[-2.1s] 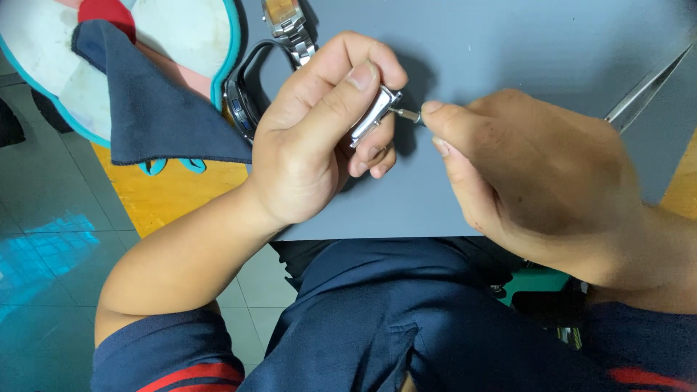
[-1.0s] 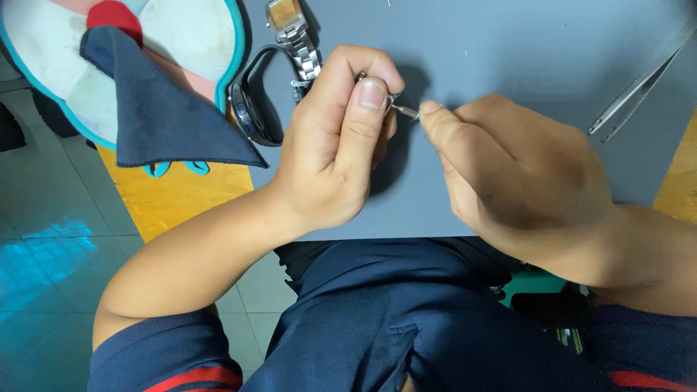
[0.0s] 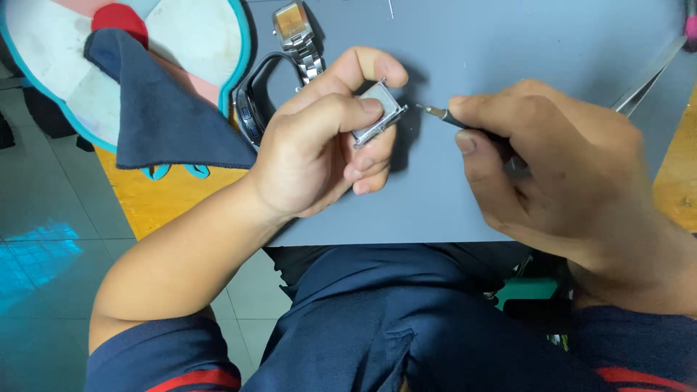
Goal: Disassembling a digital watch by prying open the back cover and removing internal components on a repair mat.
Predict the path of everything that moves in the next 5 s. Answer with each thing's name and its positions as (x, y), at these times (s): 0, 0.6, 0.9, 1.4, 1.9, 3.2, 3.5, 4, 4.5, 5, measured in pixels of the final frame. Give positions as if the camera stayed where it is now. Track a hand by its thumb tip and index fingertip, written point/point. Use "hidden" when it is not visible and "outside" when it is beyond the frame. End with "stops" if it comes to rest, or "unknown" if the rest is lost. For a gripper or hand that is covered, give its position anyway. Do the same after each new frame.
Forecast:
silver rectangular watch case: (378, 113) (380, 107) (378, 109) (383, 120) (379, 119) (383, 106) (368, 102) (366, 103) (383, 111) (384, 113)
black-handled pry tool: (455, 119) (460, 124) (436, 134) (420, 138) (409, 135) (439, 128) (421, 132) (421, 127) (416, 127) (411, 127)
left hand: (371, 110)/(398, 86) (390, 102)/(418, 90) (388, 98)/(412, 98) (372, 86)/(395, 100) (367, 86)/(382, 102) (388, 78)/(418, 46) (386, 83)/(399, 75) (386, 83)/(385, 92) (377, 90)/(384, 102) (377, 93)/(381, 107)
right hand: (473, 127)/(462, 110) (491, 125)/(467, 108) (471, 126)/(443, 123) (450, 147)/(430, 131) (439, 147)/(420, 134) (464, 135)/(448, 116) (449, 141)/(433, 122) (448, 137)/(435, 116) (449, 139)/(430, 123) (459, 143)/(424, 118)

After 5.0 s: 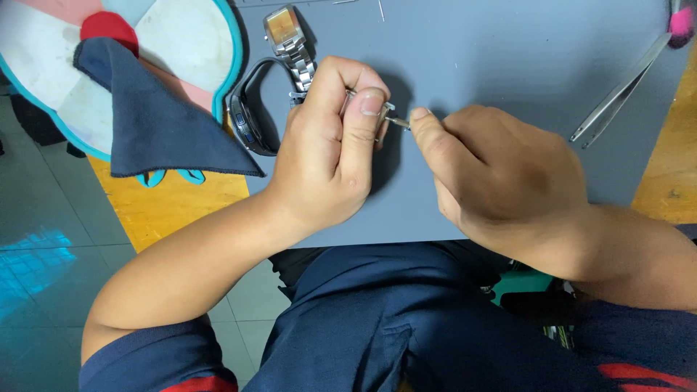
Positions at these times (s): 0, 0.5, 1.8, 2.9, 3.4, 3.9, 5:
silver rectangular watch case: (379, 111) (377, 112) (380, 103) (372, 103) (379, 98) (352, 83) (410, 91)
black-handled pry tool: (406, 124) (404, 126) (436, 124) (423, 132) (422, 123) hidden (465, 99)
steel watch back cover: hidden hidden (377, 103) (370, 103) (379, 98) (353, 84) (409, 106)
left hand: (372, 92)/(376, 105) (369, 97)/(372, 107) (391, 97)/(421, 63) (385, 91)/(405, 65) (374, 88)/(397, 56) (347, 70)/outside (385, 88)/(414, 64)
right hand: (454, 139)/(419, 115) (430, 137)/(414, 118) (461, 130)/(447, 110) (449, 134)/(438, 123) (461, 130)/(439, 117) (659, 78)/(678, 36) (427, 108)/(439, 94)

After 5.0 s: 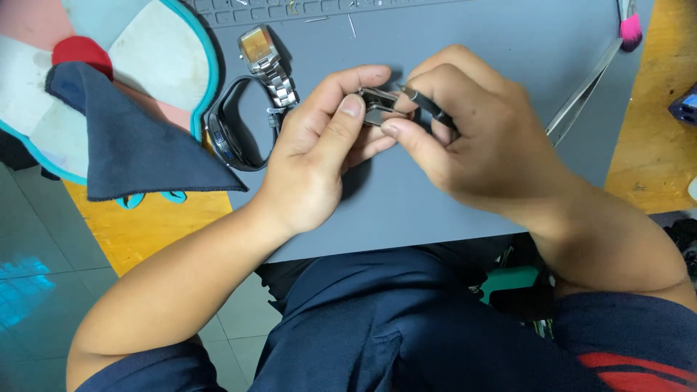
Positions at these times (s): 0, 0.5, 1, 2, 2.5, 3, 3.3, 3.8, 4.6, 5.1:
black-handled pry tool: (433, 109) (468, 68) (505, 25) (447, 117) (474, 110) (469, 114) (471, 110) (460, 109) (469, 100) (472, 99)
black watch dial with movement: (379, 101) (376, 102) (374, 99) (391, 115) (396, 103) (393, 101) (392, 101) (387, 104) (400, 109) (399, 111)
left hand: (356, 101)/(384, 77) (352, 94)/(389, 66) (361, 113)/(387, 60) (380, 136)/(395, 66) (376, 130)/(386, 110) (367, 115)/(391, 97) (371, 121)/(392, 102) (376, 120)/(397, 105) (384, 132)/(403, 99) (386, 131)/(405, 103)

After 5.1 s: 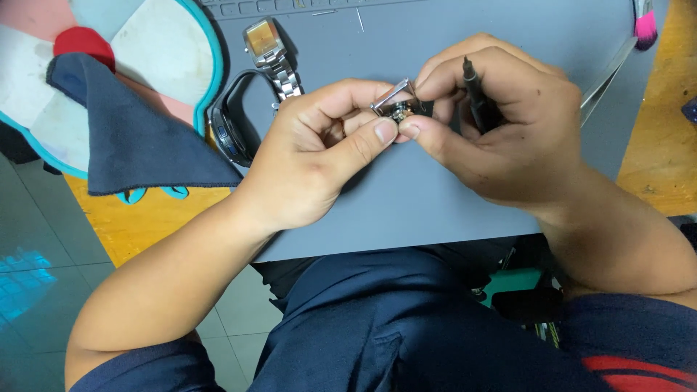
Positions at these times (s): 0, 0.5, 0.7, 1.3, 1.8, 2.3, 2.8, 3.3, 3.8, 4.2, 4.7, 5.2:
silver rectangular watch case: (393, 101) (389, 100) (388, 101) (397, 99) (404, 110) (402, 113) (388, 131) (375, 138) (349, 145) stops
black-handled pry tool: (478, 98) (469, 114) (474, 110) (464, 81) (460, 76) (452, 77) (464, 70) (469, 66) (457, 89) (455, 124) (442, 129) (448, 122)
black watch dial with movement: (403, 110) (399, 110) (398, 111) (402, 110) (410, 117) (410, 122) (423, 118) (422, 109) (400, 119) (391, 111) stops
left hand: (390, 130)/(409, 102) (385, 126)/(409, 101) (387, 124)/(408, 96) (383, 125)/(394, 73) (388, 129)/(410, 78) (389, 133)/(407, 81) (368, 136)/(386, 103) (389, 143)/(392, 88) (400, 135)/(398, 118) (390, 121)/(390, 107) (391, 123)/(401, 101) (393, 121)/(402, 99)
right hand: (404, 110)/(423, 99) (408, 107)/(419, 98) (400, 108)/(419, 103) (414, 113)/(428, 105) (426, 112)/(436, 117) (421, 108)/(430, 120) (433, 107)/(448, 118) (436, 94)/(447, 107) (419, 110)/(429, 117) (404, 114)/(413, 106) (419, 99)/(411, 112) (408, 106)/(416, 112)

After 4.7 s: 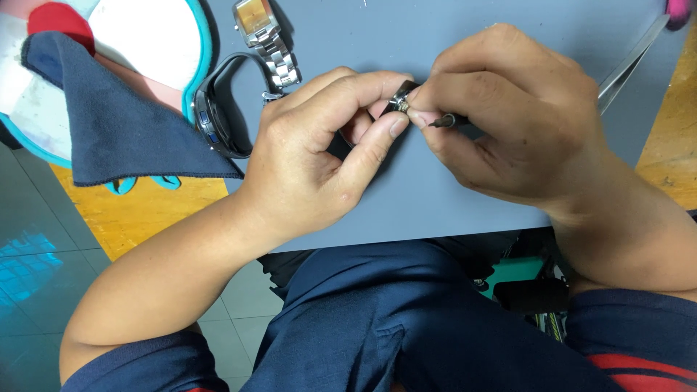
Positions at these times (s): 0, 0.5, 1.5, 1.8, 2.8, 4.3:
black-handled pry tool: (453, 120) (460, 112) (446, 103) (443, 108) hidden (480, 182)
black watch dial with movement: (400, 99) (401, 99) (401, 98) (401, 101) (378, 82) (410, 115)
left hand: (397, 113)/(408, 88) (398, 111)/(410, 86) (405, 114)/(413, 96) (404, 120)/(417, 102) (364, 96)/(387, 62) (396, 130)/(408, 115)
right hand: (429, 85)/(419, 100) (416, 93)/(425, 101) (420, 91)/(418, 98) (420, 97)/(423, 101) outside (426, 135)/(424, 127)

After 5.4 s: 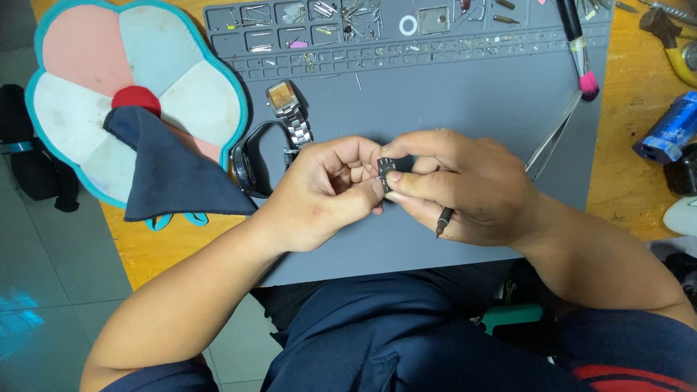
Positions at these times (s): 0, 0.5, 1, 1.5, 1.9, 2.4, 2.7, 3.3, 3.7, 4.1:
black-handled pry tool: (445, 217) (440, 216) (436, 213) (448, 194) (452, 192) (436, 194) (433, 198) (444, 183) (447, 167) (450, 167)
black watch dial with movement: (389, 174) (385, 173) (381, 170) (382, 169) (383, 167) (382, 173) (380, 172) (385, 149) (389, 157) (390, 153)
left hand: (386, 189)/(389, 182) (378, 188)/(385, 183) (376, 185)/(382, 178) (374, 183)/(372, 180) (378, 181)/(376, 173) (376, 183)/(376, 173) (373, 182)/(373, 172) (380, 166)/(375, 165) (387, 173)/(383, 151) (379, 166)/(384, 148)
right hand: (401, 177)/(396, 184) (394, 173)/(395, 183) (398, 174)/(392, 176) (383, 185)/(397, 157) (386, 183)/(400, 157) (388, 194)/(383, 157) (390, 182)/(382, 156) (400, 156)/(401, 141) (406, 154)/(397, 139) (409, 155)/(400, 137)

